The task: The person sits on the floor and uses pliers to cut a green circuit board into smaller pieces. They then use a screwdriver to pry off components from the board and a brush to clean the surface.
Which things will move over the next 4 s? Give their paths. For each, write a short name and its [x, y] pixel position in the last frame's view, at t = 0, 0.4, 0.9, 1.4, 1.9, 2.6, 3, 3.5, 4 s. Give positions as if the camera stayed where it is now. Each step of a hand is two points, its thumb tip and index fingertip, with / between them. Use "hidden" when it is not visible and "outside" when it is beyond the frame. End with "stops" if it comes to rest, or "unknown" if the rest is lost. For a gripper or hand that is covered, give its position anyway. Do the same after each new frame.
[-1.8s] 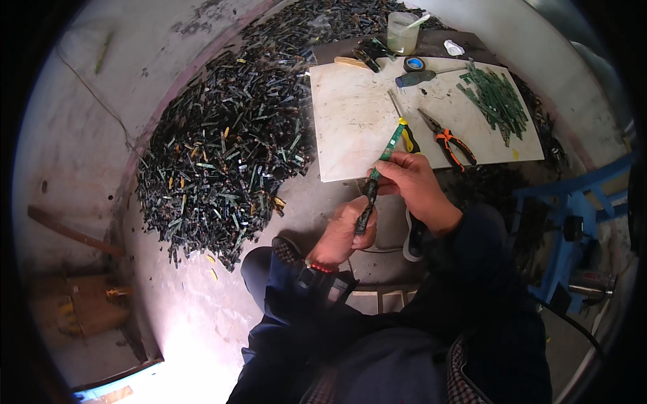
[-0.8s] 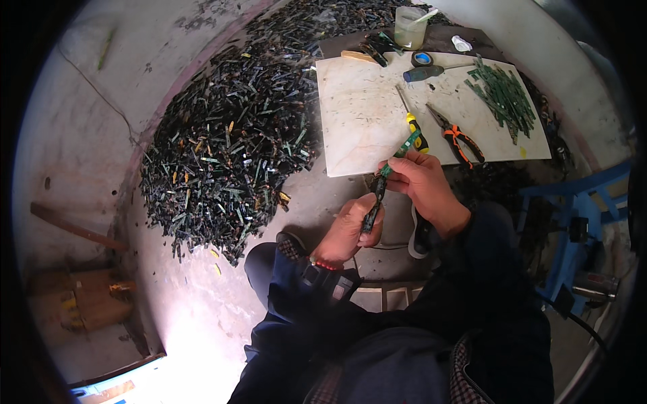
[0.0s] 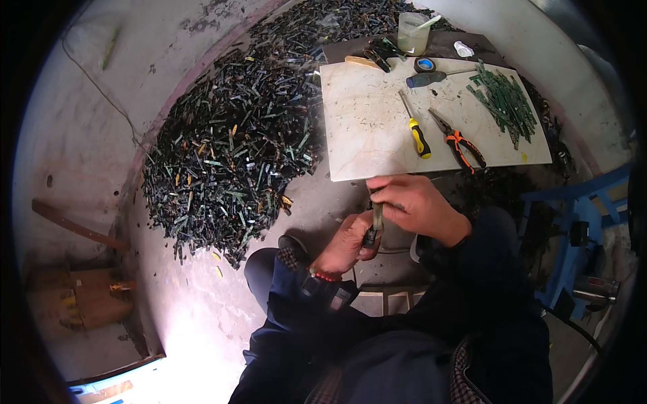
green circuit board strip: [377, 210] [406, 152] [388, 167] [386, 174] [392, 173] [558, 204] [467, 189] [385, 248] [386, 247]
black plastic wrapping strip: [370, 234] [376, 216] [373, 216] [373, 200] [375, 215] hidden hidden hidden hidden
left hand: [368, 207]/[375, 237] [374, 196]/[375, 230] [368, 200]/[380, 224] [381, 207]/[377, 229] [385, 215]/[379, 234] [390, 213]/[389, 237] [370, 210]/[377, 232] [369, 243]/[379, 263] [380, 255]/[390, 274]
right hand: [380, 199]/[380, 192] [395, 163]/[388, 162] [383, 172]/[391, 173] [391, 162]/[389, 168] [385, 187]/[380, 190] [553, 202]/[552, 199] [475, 203]/[463, 206] [386, 240]/[390, 243] [390, 228]/[383, 236]

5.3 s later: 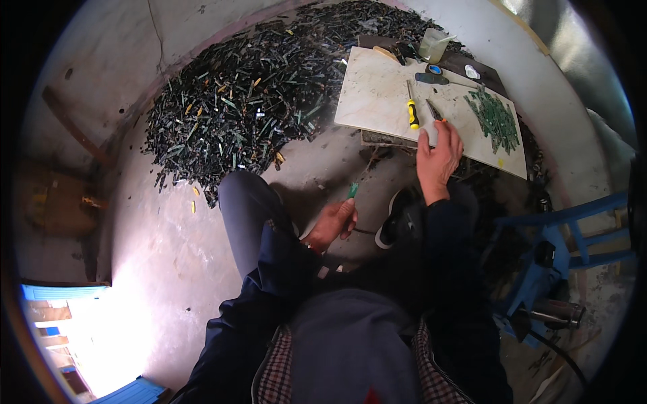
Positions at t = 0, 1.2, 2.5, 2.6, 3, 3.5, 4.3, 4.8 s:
orange and black pliers: [440, 121] [389, 206] [389, 209] [389, 209] [391, 208] [387, 202] [378, 203] [429, 160]
left hand: [352, 200]/[355, 221] [351, 199]/[354, 222] [355, 202]/[354, 226] [355, 203]/[354, 226] [355, 203]/[354, 225] [345, 196]/[347, 222] [341, 197]/[341, 221] [343, 194]/[342, 218]
right hand: [424, 132]/[437, 123] [399, 225]/[387, 212] [402, 228]/[386, 214] [402, 228]/[386, 214] [399, 226]/[390, 216] [394, 209]/[390, 200] [386, 215]/[380, 201] [423, 175]/[425, 170]

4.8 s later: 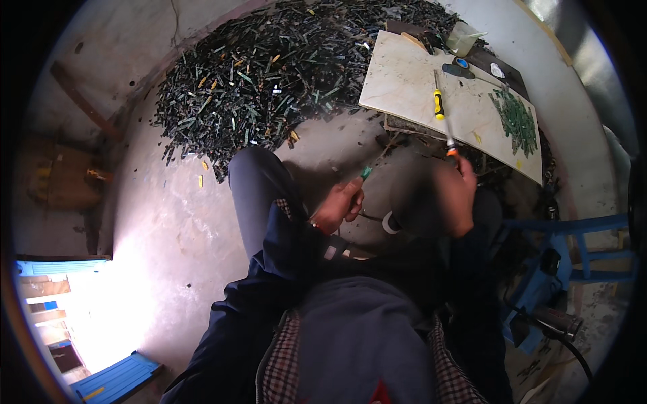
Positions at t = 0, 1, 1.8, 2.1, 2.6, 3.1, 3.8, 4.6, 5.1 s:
orange and black pliers: [452, 153] [477, 122] [477, 122] [477, 122] [477, 122] [477, 122] [477, 122] [476, 123] [485, 159]
left hand: [362, 177]/[359, 202] [369, 180]/[367, 205] [371, 184]/[369, 205] [372, 181]/[371, 203] [373, 184]/[370, 205] [374, 186]/[369, 207] [375, 188]/[370, 208] [369, 186]/[364, 206] [370, 188]/[363, 209]
right hand: [444, 166]/[446, 162] [391, 177]/[391, 170] [382, 178]/[383, 173] [386, 176]/[386, 170] [382, 177]/[384, 171] [380, 178]/[382, 176] [382, 178]/[383, 173] [465, 134]/[484, 131] [497, 176]/[472, 166]

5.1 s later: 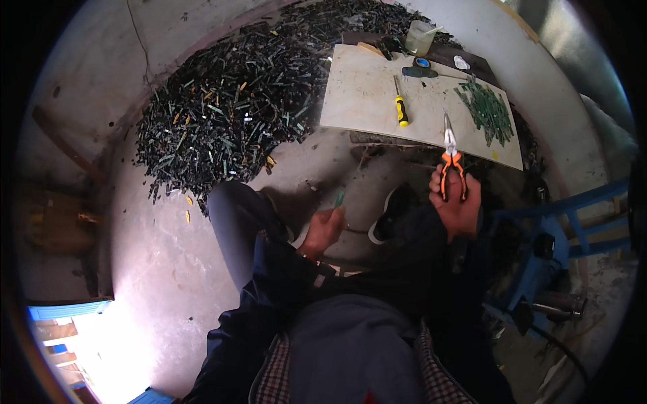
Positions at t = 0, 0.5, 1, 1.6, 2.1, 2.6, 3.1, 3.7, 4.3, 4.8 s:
orange and black pliers: [452, 159] [408, 202] [369, 206] [361, 210] [371, 201] [371, 201] [370, 203] [362, 218] [369, 207] [367, 213]
right hand: [468, 172]/[440, 168] [430, 211]/[389, 218] [378, 229]/[379, 221] [376, 231]/[359, 220] [385, 220]/[381, 193] [387, 216]/[383, 190] [386, 214]/[384, 195] [364, 233]/[371, 230] [379, 221]/[381, 208] [377, 226]/[375, 215]

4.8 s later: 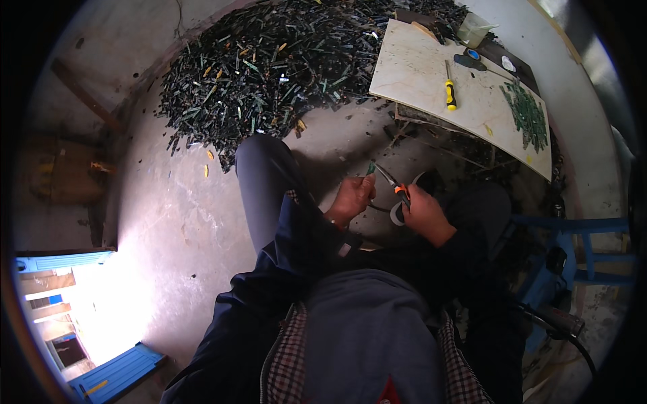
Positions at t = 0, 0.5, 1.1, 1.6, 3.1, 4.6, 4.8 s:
right hand: [406, 205]/[406, 193] [402, 209]/[397, 199] [412, 194]/[409, 184] [408, 197]/[406, 190] [420, 218]/[389, 217] [419, 220]/[399, 221] [415, 222]/[394, 221]

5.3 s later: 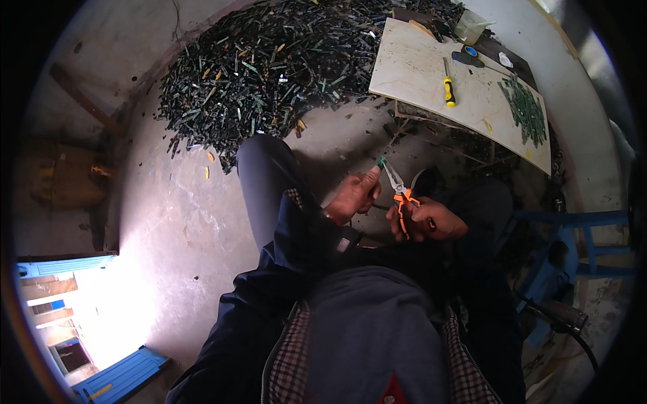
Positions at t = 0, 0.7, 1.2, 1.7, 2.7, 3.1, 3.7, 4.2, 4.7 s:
orange and black pliers: [404, 196] [406, 192] [406, 194] [411, 187] [399, 196] [399, 197] [399, 194] [431, 171] [486, 116]
right hand: [416, 215]/[392, 216] [409, 209]/[415, 203] [413, 215]/[393, 210] [418, 209]/[396, 205] [402, 216]/[399, 216] [403, 218]/[397, 216] [404, 214]/[402, 211] [431, 183]/[425, 173] [476, 126]/[494, 121]

